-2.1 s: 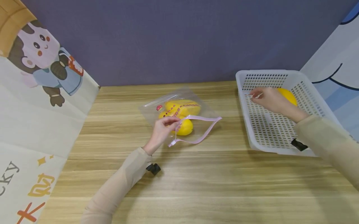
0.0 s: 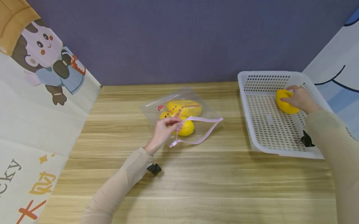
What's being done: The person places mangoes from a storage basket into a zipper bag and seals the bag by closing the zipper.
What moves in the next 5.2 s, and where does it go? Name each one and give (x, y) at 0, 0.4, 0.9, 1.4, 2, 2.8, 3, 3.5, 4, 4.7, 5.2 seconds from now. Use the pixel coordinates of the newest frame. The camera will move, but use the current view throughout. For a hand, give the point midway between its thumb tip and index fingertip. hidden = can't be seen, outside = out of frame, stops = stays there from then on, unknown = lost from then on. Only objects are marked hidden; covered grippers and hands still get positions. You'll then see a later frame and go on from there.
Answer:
yellow mango: (287, 102) (287, 102) (287, 102) (285, 102) (283, 102) (276, 101) (275, 100) (270, 97) (265, 96) (252, 95) (242, 99)
right hand: (287, 93) (289, 93) (289, 95) (288, 96) (286, 97) (278, 96) (277, 95) (273, 92) (267, 91) (256, 93) (245, 99)

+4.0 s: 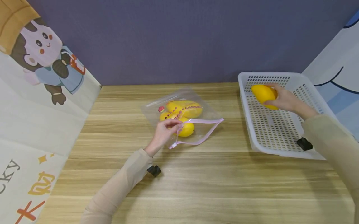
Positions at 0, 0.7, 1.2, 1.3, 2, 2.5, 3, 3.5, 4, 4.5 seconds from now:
yellow mango: (265, 96) (253, 96) (243, 100) (240, 101) (223, 118) (211, 130) (202, 139) (199, 141) (195, 139) (192, 139)
right hand: (267, 92) (256, 94) (246, 100) (243, 101) (227, 119) (214, 132) (206, 141) (203, 142) (199, 141) (195, 139)

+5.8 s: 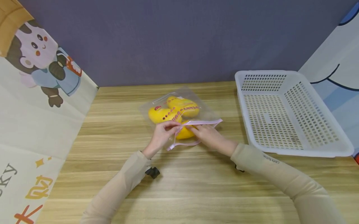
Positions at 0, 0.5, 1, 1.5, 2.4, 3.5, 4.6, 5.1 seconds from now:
left hand: (182, 127) (181, 126) (182, 131) (177, 134) (160, 147) (167, 154) (166, 149) (159, 149)
right hand: (194, 130) (194, 128) (195, 132) (196, 138) (185, 143) (174, 150) (172, 146) (185, 140)

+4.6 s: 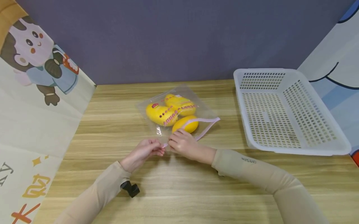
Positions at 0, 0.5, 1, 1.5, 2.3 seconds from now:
left hand: (164, 148) (157, 148) (152, 147) (147, 146) (145, 144)
right hand: (170, 145) (183, 139) (194, 135) (207, 134) (219, 137)

